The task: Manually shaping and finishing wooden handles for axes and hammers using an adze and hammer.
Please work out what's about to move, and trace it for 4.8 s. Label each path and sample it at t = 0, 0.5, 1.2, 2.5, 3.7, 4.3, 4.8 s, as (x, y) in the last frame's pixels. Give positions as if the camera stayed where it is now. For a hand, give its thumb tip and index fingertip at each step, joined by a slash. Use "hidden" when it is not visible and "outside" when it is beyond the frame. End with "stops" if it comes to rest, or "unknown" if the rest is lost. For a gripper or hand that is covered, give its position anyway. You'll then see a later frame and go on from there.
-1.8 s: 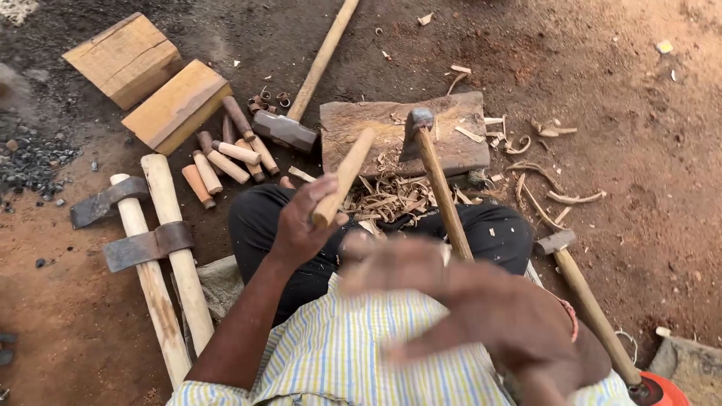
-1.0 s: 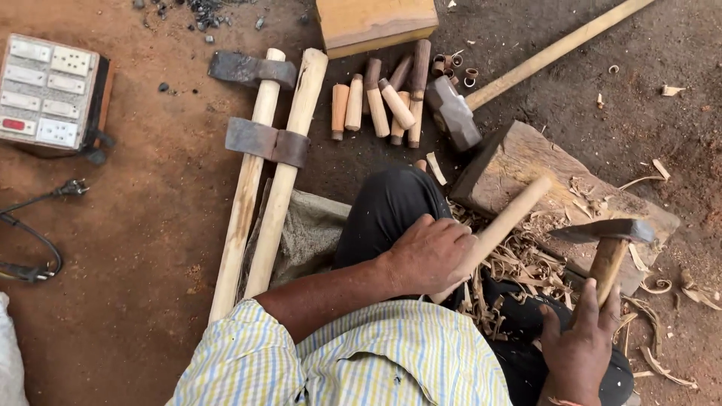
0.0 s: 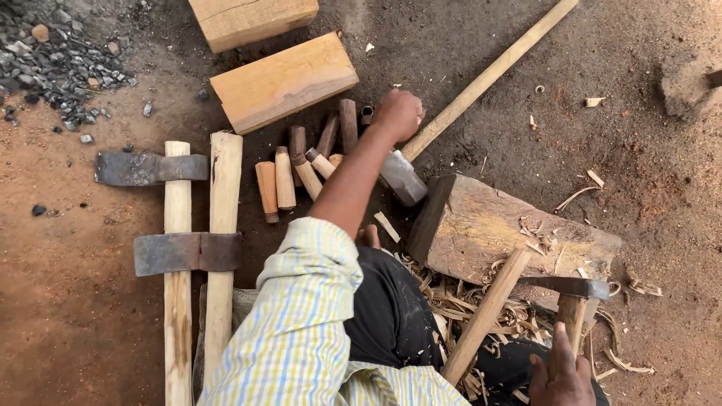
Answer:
tapered wooden handle blank: (486, 316) (486, 316) (483, 321) (549, 405) outside (480, 206) (446, 178)
adze with wooden handle: (570, 327) (581, 332) (580, 340) stops
rusty metal ferrule ring: hidden (457, 234) (514, 319) (565, 397) hidden hidden (528, 315)
left hand: (411, 116)/(411, 117) (455, 248)/(476, 215) (514, 344)/(524, 307) outside/(576, 379) (593, 370)/(575, 319) (542, 224)/(522, 170) (455, 160)/(456, 152)
right hand: (536, 363)/(566, 326) (556, 342)/(602, 321) (488, 347)/(464, 322) (526, 401)/(571, 359) (574, 402)/(580, 391) (528, 382)/(519, 370) (509, 319)/(522, 291)

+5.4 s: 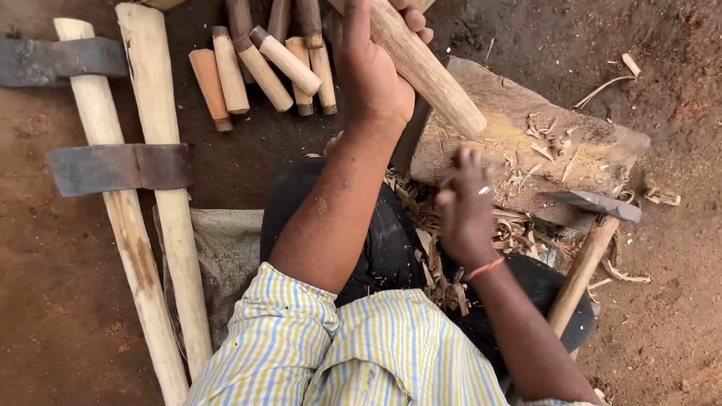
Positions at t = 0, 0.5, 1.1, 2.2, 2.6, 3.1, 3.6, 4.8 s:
tapered wooden handle blank: (412, 54) outside (478, 75) (429, 100) (427, 91) (429, 97) (437, 102) (415, 106)
adze with wooden handle: (584, 265) (584, 265) (584, 265) (584, 265) (584, 265) (584, 265) (584, 265) (565, 311)
rusty metal ferrule ring: (560, 218) (588, 203) (495, 192) (439, 195) (441, 190) (532, 180) (605, 172) hidden
left hand: outside/(386, 1) outside (479, 8)/(499, 9) (431, 34)/(450, 31) (432, 31)/(451, 29) (439, 32)/(444, 40) (437, 41)/(454, 45) (426, 50)/(419, 66)
right hand: (453, 194)/(460, 175) (593, 225)/(586, 195) (509, 198)/(503, 176) (452, 192)/(446, 175) (452, 187)/(445, 172) (409, 206)/(416, 194) (592, 176)/(611, 158) (511, 315)/(574, 298)

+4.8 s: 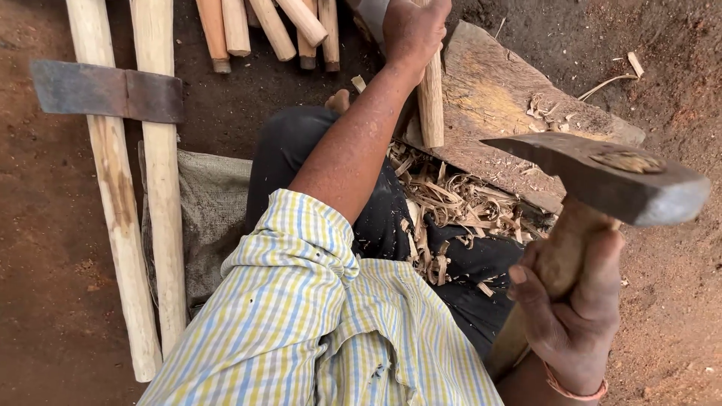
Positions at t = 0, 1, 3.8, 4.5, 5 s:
tapered wooden handle blank: (429, 62) (447, 60) hidden (429, 26) outside
adze with wooden handle: (570, 254) (526, 217) (541, 214) (541, 214) (542, 201)
rusty metal ferrule ring: hidden (601, 168) (468, 147) (560, 156) (633, 164)
left hand: outside/(439, 19) (463, 6)/outside unknown
right hand: (509, 264)/(587, 226) (530, 210)/(571, 171) (477, 156)/(491, 147) (608, 152)/(618, 140) (518, 209)/(567, 175)

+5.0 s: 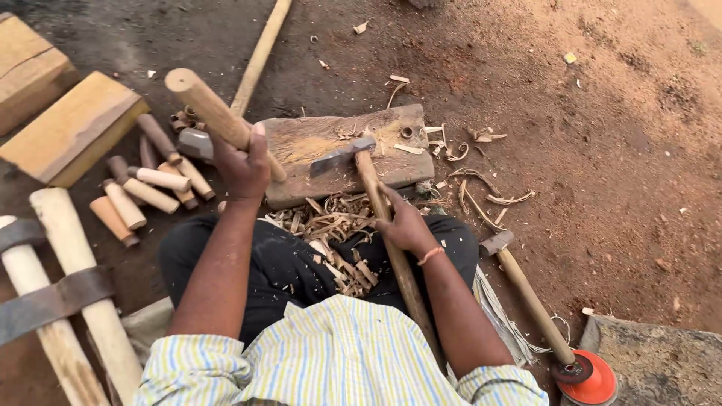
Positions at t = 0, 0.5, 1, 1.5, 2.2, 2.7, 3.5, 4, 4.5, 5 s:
tapered wooden handle blank: (228, 124) (234, 127) (272, 170) (288, 165) (294, 162) (285, 162) (277, 163) stops
adze with wooden handle: (377, 203) (368, 194) (361, 211) (323, 214) (350, 185) (348, 186) (313, 202) (319, 206) (334, 196) (333, 199)
left hand: (257, 127)/(236, 119) (233, 104)/(223, 97) (252, 133)/(250, 138) (263, 129)/(261, 138) (273, 130)/(274, 135) (269, 132)/(266, 131) (263, 131)/(262, 132) (267, 129)/(263, 129) (258, 130)/(254, 129) (264, 126)/(260, 129)
right hand: (373, 218)/(383, 179) (386, 236)/(370, 194) (370, 233)/(351, 176) (340, 238)/(312, 191) (355, 218)/(332, 151) (351, 217)/(330, 152) (337, 223)/(305, 171) (344, 229)/(318, 175) (339, 219)/(319, 165) (347, 221)/(326, 169)

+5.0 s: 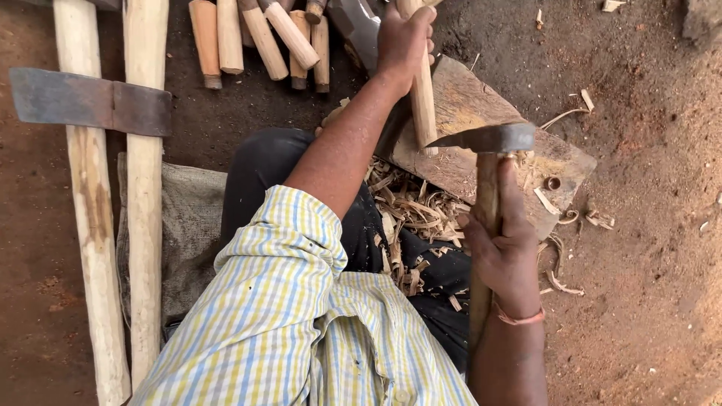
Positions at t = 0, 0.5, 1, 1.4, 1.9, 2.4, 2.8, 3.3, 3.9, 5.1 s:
adze with wooden handle: (487, 203) (514, 211) (524, 216) (480, 206) (490, 207) (484, 208) (549, 240) (512, 219) (510, 219) (501, 206)
left hand: (443, 19)/(430, 14) (440, 19)/(428, 9) (445, 21)/(432, 7) (441, 18)/(426, 2) (443, 22)/(433, 4) (444, 18)/(428, 4) (447, 23)/(438, 10) (450, 20)/(442, 2) stops
right hand: (471, 225)/(513, 167) (480, 224)/(537, 164) (499, 234)/(573, 180) (455, 213)/(496, 168) (474, 221)/(531, 163) (457, 212)/(502, 155) (512, 241)/(603, 192) (502, 235)/(581, 182) (495, 231)/(559, 176) (476, 221)/(530, 160)

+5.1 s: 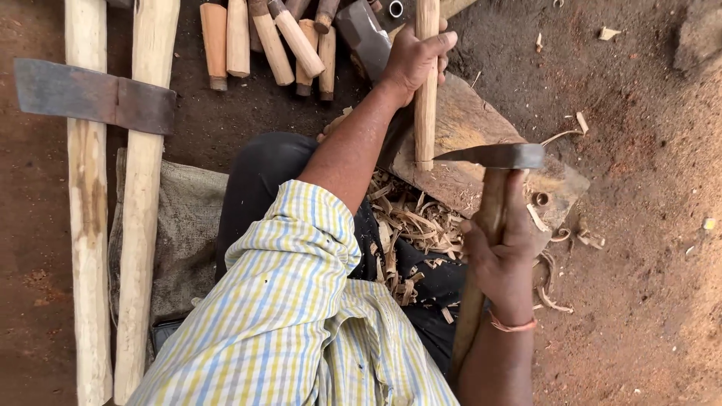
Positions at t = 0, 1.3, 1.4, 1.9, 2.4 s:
adze with wooden handle: (492, 214) (583, 273) (490, 225) (469, 213) (565, 262)
right hand: (468, 229)/(520, 171) (509, 260)/(604, 216) (478, 239)/(543, 188) (469, 230)/(518, 180) (525, 257)/(637, 220)

